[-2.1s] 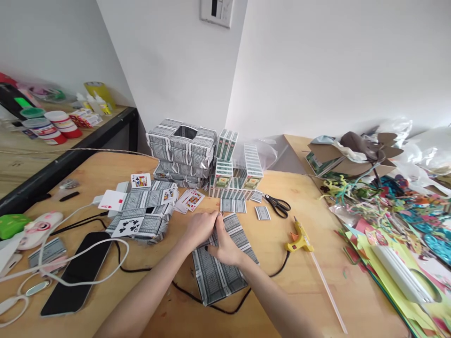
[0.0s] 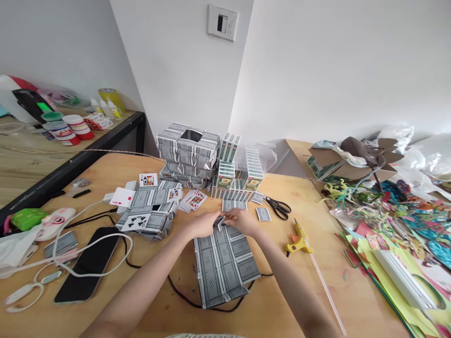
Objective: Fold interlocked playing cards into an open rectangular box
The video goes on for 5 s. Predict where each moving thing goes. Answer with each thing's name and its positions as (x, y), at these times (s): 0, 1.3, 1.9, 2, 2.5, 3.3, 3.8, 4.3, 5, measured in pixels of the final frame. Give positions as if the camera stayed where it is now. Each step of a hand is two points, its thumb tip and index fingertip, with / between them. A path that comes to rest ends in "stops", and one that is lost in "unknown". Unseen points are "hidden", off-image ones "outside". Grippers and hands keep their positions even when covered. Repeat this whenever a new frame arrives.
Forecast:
open box of interlocked playing cards: (224, 262) (219, 261) (223, 261) (222, 261) (223, 261) (226, 251) stops
left hand: (213, 226)/(221, 219) (213, 216)/(216, 214) (213, 225)/(219, 217) (212, 224)/(219, 220) (209, 224)/(218, 218) (225, 267)/(229, 242) stops

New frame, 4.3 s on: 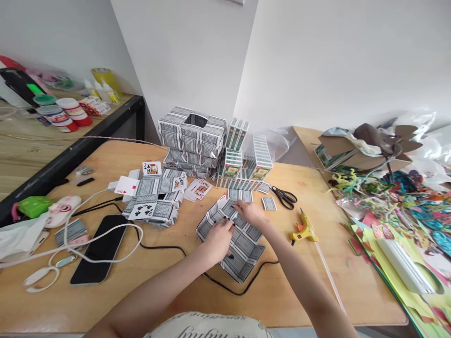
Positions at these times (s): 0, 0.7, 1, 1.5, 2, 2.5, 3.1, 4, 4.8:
open box of interlocked playing cards: (232, 239) (232, 240) (231, 240) (231, 241) (232, 240) (231, 239) (231, 242) (232, 251) (232, 252)
left hand: (231, 256)/(235, 231) (230, 256)/(234, 229) (230, 256)/(235, 229) (229, 255)/(235, 228) (231, 226)/(234, 221) (215, 203)/(220, 202) (219, 205)/(222, 205) (222, 208)/(224, 210) (220, 210)/(227, 208)
right hand: (235, 207)/(237, 207) (235, 206)/(238, 207) (235, 205)/(239, 207) (236, 205)/(239, 206) (237, 204)/(235, 207) (237, 205)/(231, 204) (238, 207)/(231, 207) (233, 208)/(226, 209) (233, 211)/(228, 212)

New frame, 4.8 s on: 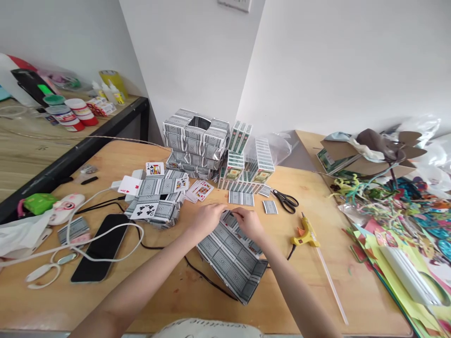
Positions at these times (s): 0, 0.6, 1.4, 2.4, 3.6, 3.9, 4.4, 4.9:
open box of interlocked playing cards: (232, 254) (231, 256) (231, 255) (231, 257) (230, 254) (230, 251) (227, 242) (226, 243)
left hand: (221, 212)/(228, 210) (220, 213)/(227, 215) (218, 211)/(226, 212) (217, 216)/(223, 213) (215, 219)/(225, 213) (213, 216)/(222, 209) (230, 243)/(232, 239) (228, 244)/(230, 239)

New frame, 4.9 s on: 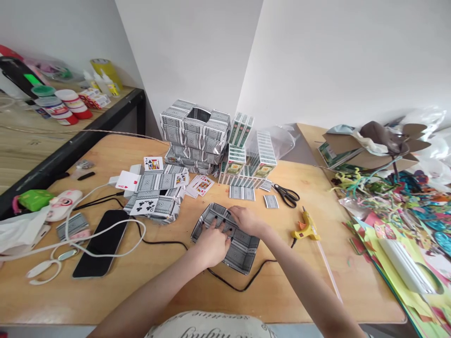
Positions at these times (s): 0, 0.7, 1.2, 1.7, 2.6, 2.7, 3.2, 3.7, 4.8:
open box of interlocked playing cards: (228, 238) (224, 240) (221, 238) (222, 239) (229, 227) (227, 230) (221, 239) (222, 240) (213, 238)
face playing card: (203, 185) (203, 185) (203, 185) (203, 185) (203, 185) (203, 185) (203, 183) (235, 192) (241, 192)
left hand: (229, 239)/(231, 234) (228, 245)/(231, 237) (204, 211)/(208, 207) (206, 212)/(212, 214) (206, 211)/(208, 206) (202, 212)/(204, 208) (206, 193)/(201, 184) (226, 200)/(235, 186) (220, 203)/(226, 201)
right hand: (230, 213)/(228, 217) (227, 217)/(223, 214) (227, 216)/(223, 216) (228, 215)/(222, 215) (265, 223)/(261, 214) (256, 221)/(255, 210) (248, 219)/(244, 210) (244, 198)/(252, 181) (250, 194)/(247, 192)

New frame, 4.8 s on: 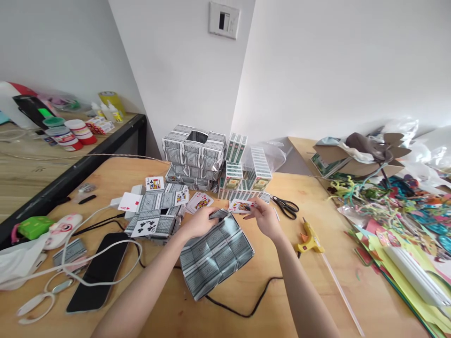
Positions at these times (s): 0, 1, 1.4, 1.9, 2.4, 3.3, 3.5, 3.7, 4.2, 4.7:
open box of interlocked playing cards: (216, 256) (219, 254) (219, 255) (220, 255) (223, 251) (222, 255) (221, 252) (222, 252) (225, 252) (228, 251)
face playing card: (241, 207) (237, 207) (235, 212) (234, 212) (231, 208) stops
left hand: (221, 219)/(227, 216) (223, 222)/(228, 222) (225, 223)/(229, 224) (227, 222)/(229, 222) (226, 214)/(227, 211) (222, 214)/(226, 215) (221, 212)/(224, 213) (221, 212)/(226, 210) (221, 214)/(232, 205) (220, 215)/(229, 208)
right hand: (249, 207)/(246, 206) (249, 202)/(239, 207) (246, 209)/(235, 213) (242, 209)/(235, 214) (240, 204)/(234, 200) (241, 203)/(236, 201) (236, 204)/(233, 205) (235, 205)/(231, 209) (240, 213)/(234, 205) (243, 211)/(234, 206)

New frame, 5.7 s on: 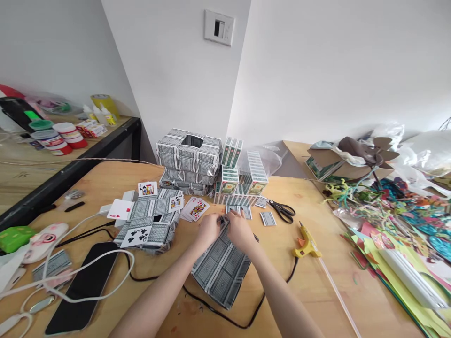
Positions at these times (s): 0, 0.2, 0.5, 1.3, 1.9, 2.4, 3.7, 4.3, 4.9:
left hand: (220, 222)/(225, 218) (219, 220)/(223, 221) (218, 219)/(221, 221) (216, 221)/(220, 224) (216, 232)/(223, 229) (219, 232)/(231, 219) (217, 217)/(218, 220) stops
right hand: (233, 228)/(225, 221) (227, 230)/(220, 219) (224, 224)/(220, 216) (224, 231)/(217, 222) (221, 237)/(217, 227) (241, 224)/(237, 210) (240, 222)/(235, 223) stops

